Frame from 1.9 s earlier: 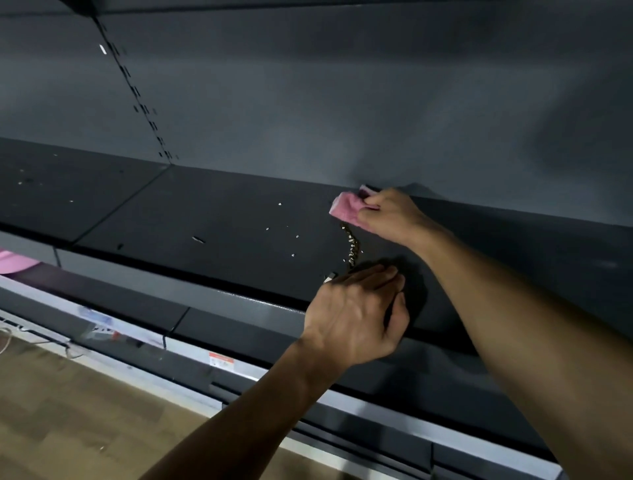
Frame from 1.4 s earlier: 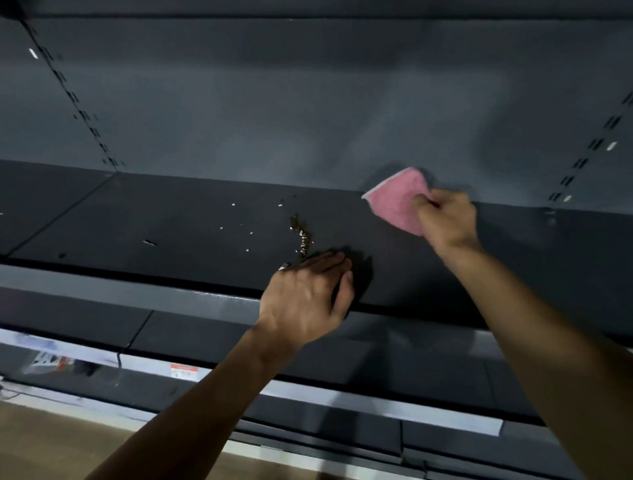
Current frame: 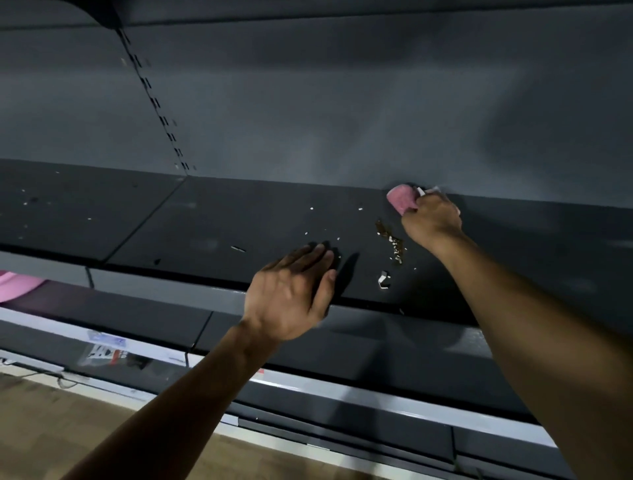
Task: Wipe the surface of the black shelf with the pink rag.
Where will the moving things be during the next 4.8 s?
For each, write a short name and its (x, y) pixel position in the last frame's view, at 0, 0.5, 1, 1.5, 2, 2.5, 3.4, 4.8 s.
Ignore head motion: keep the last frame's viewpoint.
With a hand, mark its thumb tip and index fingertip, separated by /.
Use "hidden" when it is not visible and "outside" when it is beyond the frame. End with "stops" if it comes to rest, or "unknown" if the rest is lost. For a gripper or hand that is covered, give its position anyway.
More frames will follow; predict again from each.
pink rag: (404, 198) (361, 197) (379, 218) (389, 199) (373, 229) (478, 224) (357, 227) (354, 245)
small pile of crumbs and debris: (395, 245) (395, 245) (396, 254) (392, 255) (392, 258) (390, 260) (339, 256) (307, 258)
left hand: (326, 267)/(328, 254) (322, 269)/(326, 254) (322, 269)/(327, 256) (322, 270)/(326, 255) (324, 270)/(327, 257) (323, 272)/(323, 259) (321, 272)/(322, 255) (260, 261)/(263, 246)
right hand: (412, 215)/(412, 211) (372, 199)/(360, 196) (394, 222)/(386, 226) (402, 199)/(399, 200) (389, 228)/(382, 230) (488, 231)/(502, 235) (363, 231)/(358, 252) (348, 263)/(367, 260)

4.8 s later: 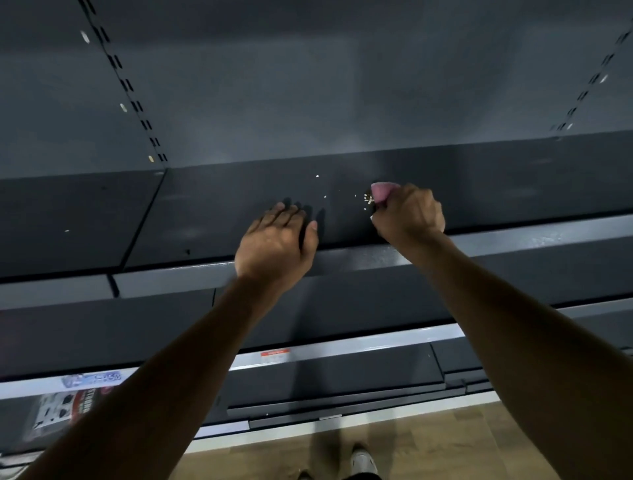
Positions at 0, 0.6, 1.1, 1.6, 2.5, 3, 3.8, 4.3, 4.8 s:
pink rag: (384, 192) (415, 182) (418, 184) (376, 177) (431, 161) (393, 164) (349, 160) (376, 152) (303, 168)
small pile of crumbs and debris: (368, 201) (350, 192) stops
right hand: (383, 208)/(395, 203) (431, 162)/(427, 190) (426, 193)/(429, 192) (380, 184)/(378, 189) (437, 169)/(441, 177) (392, 175)/(397, 177) (363, 171)/(357, 173) (382, 164)/(390, 158) (314, 170)/(304, 165)

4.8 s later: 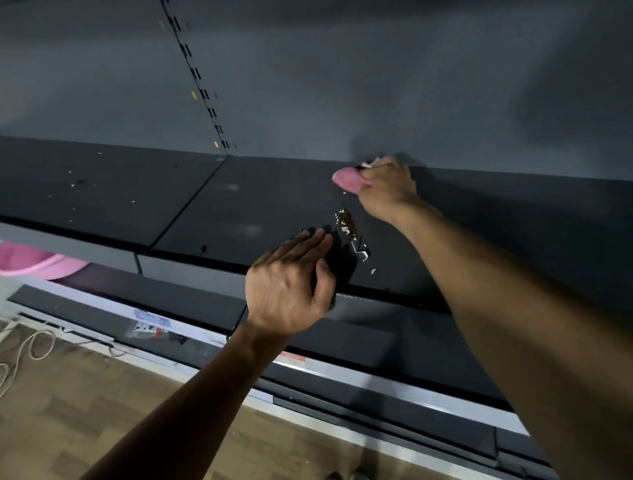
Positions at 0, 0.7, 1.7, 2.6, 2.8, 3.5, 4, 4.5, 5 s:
pink rag: (351, 179) (373, 202) (393, 232) (384, 209) (390, 217) (307, 221) (370, 224) (341, 230) (273, 215)
small pile of crumbs and debris: (348, 228) (348, 228) (348, 228) (348, 228) (348, 228) (287, 249) (307, 243) (307, 243) (273, 226)
left hand: (320, 256)/(327, 236) (320, 257)/(323, 240) (275, 243)/(273, 230) (268, 250)/(272, 238) (268, 249)/(272, 236) (271, 246)/(280, 226) (215, 233)/(225, 224) (199, 241)/(213, 231) (200, 240)/(212, 228)
right hand: (362, 184)/(356, 176) (389, 217)/(378, 203) (392, 261)/(383, 251) (390, 230)/(392, 224) (386, 241)/(411, 227) (318, 237)/(306, 223) (362, 245)/(394, 238) (341, 254)/(335, 246) (270, 235)/(270, 228)

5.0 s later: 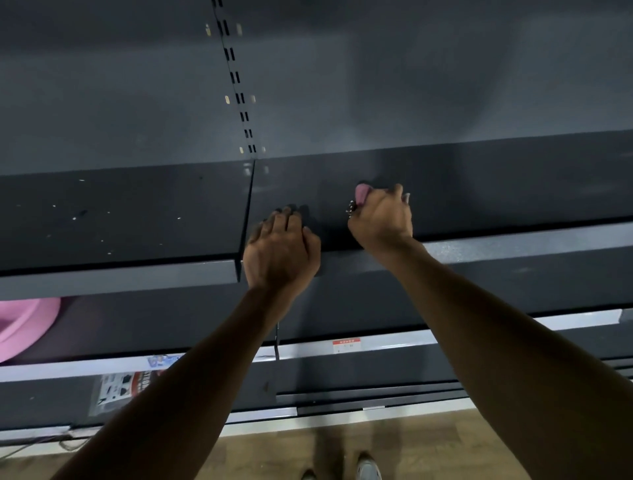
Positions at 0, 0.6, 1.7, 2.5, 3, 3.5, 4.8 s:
pink rag: (363, 194) (412, 194) (384, 194) (342, 192) (347, 198) (305, 198) (279, 203)
small pile of crumbs and debris: (351, 208) (342, 220) (342, 220) (342, 220) (342, 220) hidden hidden
left hand: (303, 230)/(293, 223) (304, 233)/(293, 225) (305, 236)/(295, 229) (304, 229)/(294, 213) (249, 241)/(243, 232) (247, 241)/(242, 234) (245, 244)/(246, 232)
right hand: (364, 212)/(359, 207) (422, 218)/(406, 205) (388, 204)/(388, 201) (328, 215)/(334, 206) (356, 200)/(351, 219) (313, 209)/(304, 211) (267, 195)/(293, 204)

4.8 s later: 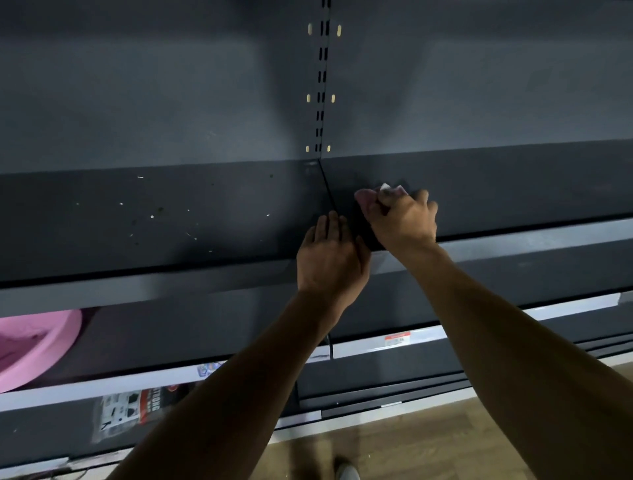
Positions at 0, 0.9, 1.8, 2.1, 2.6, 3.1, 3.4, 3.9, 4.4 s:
pink rag: (374, 199) (365, 197) (254, 200) (291, 173) (311, 195) (247, 202) (294, 182) (287, 192) (275, 180)
small pile of crumbs and debris: hidden hidden (251, 217) (257, 217) (257, 217) (250, 215) (231, 219) stops
left hand: (355, 238)/(337, 228) (355, 238)/(335, 226) (251, 258)/(250, 241) (232, 256)/(231, 240) (237, 252)/(235, 234) (219, 246)/(219, 230) stops
right hand: (370, 191)/(380, 200) (367, 196)/(360, 200) (245, 185)/(248, 181) (304, 160)/(300, 159) (282, 214)/(313, 204) (253, 194)/(259, 211) (303, 162)/(304, 204) (277, 197)/(304, 196) (289, 193)/(296, 204)

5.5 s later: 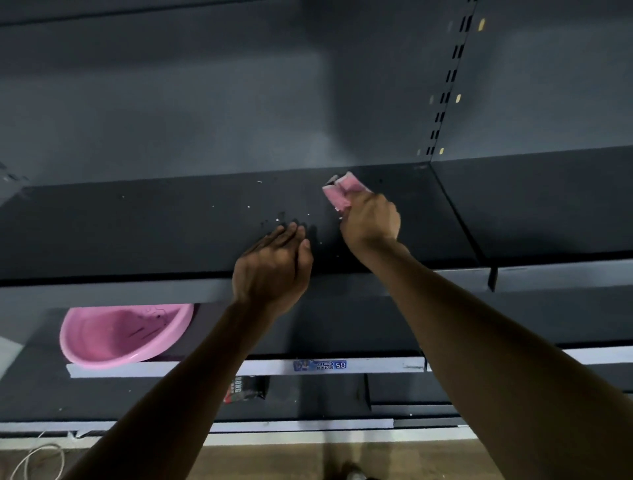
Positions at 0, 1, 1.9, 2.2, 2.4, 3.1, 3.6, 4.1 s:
pink rag: (344, 191) (412, 196) (376, 188) (402, 214) (383, 226) (296, 210) (423, 176) (402, 169)
small pile of crumbs and debris: (333, 222) (333, 222) (333, 222) (333, 222) (333, 222) (303, 231) (293, 228) (293, 228)
left hand: (298, 238)/(294, 228) (296, 243)/(297, 232) (264, 242)/(267, 223) (242, 248)/(247, 234) (244, 253)/(247, 246) (242, 254)/(246, 243) (243, 252)/(250, 242) (240, 250)/(249, 238)
right hand: (354, 203)/(354, 197) (411, 220)/(402, 208) (372, 186)/(379, 212) (400, 226)/(412, 228) (368, 246)/(374, 245) (291, 199)/(308, 233) (424, 197)/(426, 199) (384, 186)/(383, 172)

